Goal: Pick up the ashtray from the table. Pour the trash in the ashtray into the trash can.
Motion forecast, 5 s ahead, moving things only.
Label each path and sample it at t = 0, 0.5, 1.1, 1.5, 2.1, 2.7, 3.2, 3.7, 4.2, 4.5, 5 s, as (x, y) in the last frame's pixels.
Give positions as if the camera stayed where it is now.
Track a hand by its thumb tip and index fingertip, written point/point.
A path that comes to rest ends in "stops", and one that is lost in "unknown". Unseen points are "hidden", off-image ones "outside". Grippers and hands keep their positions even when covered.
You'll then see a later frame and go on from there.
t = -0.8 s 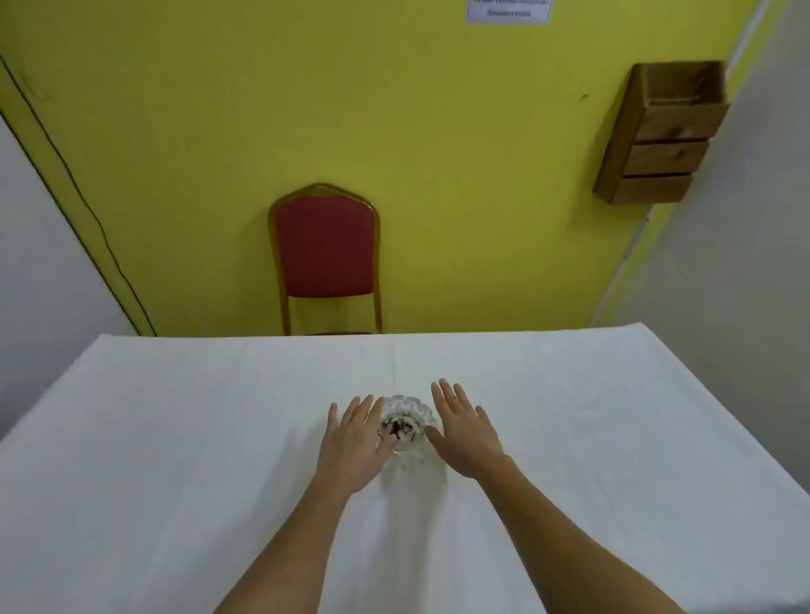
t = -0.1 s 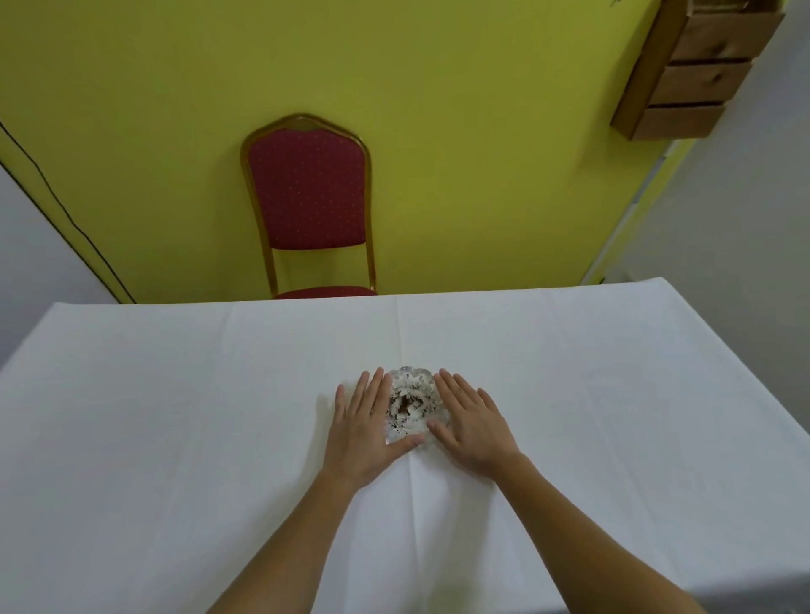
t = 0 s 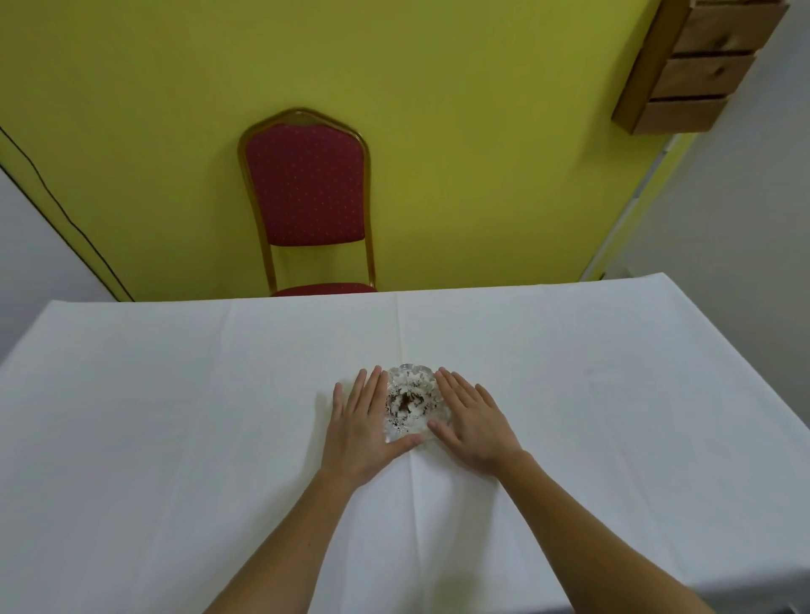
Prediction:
clear glass ashtray: (413, 400) (413, 400) (424, 393) (568, 388) outside outside outside outside outside outside outside
left hand: (424, 433)/(384, 372) (424, 445)/(383, 372) (429, 442)/(394, 374) (568, 449)/(525, 358) outside outside outside outside outside outside outside
right hand: (428, 418)/(437, 369) (424, 436)/(435, 369) (430, 437)/(447, 370) (563, 440)/(592, 364) outside outside outside outside outside outside outside

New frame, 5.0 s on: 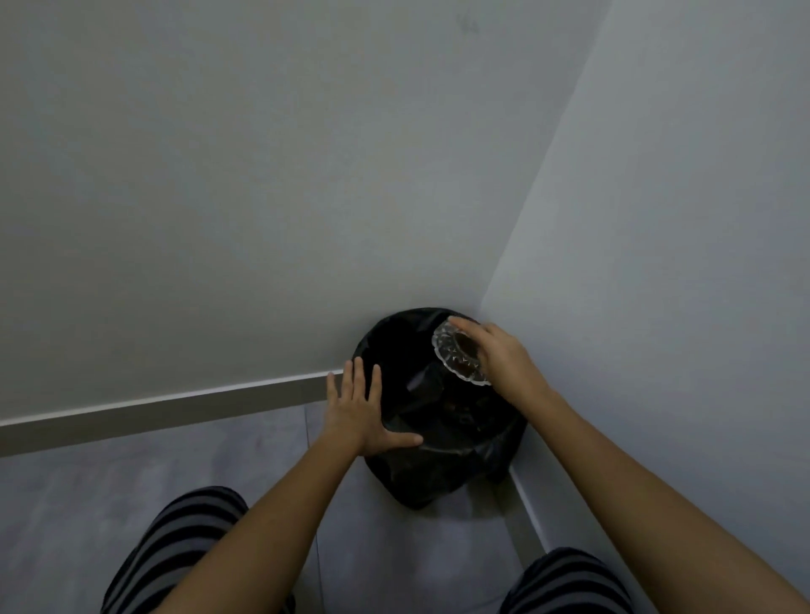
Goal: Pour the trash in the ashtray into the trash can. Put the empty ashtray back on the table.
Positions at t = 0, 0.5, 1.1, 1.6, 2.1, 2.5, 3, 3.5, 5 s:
clear glass ashtray: (462, 352) (455, 373) (471, 422) (473, 429) (472, 412) (475, 427) (477, 386) (467, 380) hidden
left hand: (420, 438)/(375, 361) (422, 439)/(376, 363) (423, 435)/(369, 360) (423, 437)/(369, 362) (425, 435)/(367, 362) (425, 436)/(366, 365) (427, 437)/(368, 365) (466, 426)/(436, 335) unknown
right hand: (484, 355)/(454, 316) (477, 377)/(456, 358) (478, 419)/(462, 408) (481, 427)/(463, 417) (486, 401)/(472, 399) (491, 412)/(474, 412) (499, 385)/(490, 360) (475, 369)/(481, 358) unknown

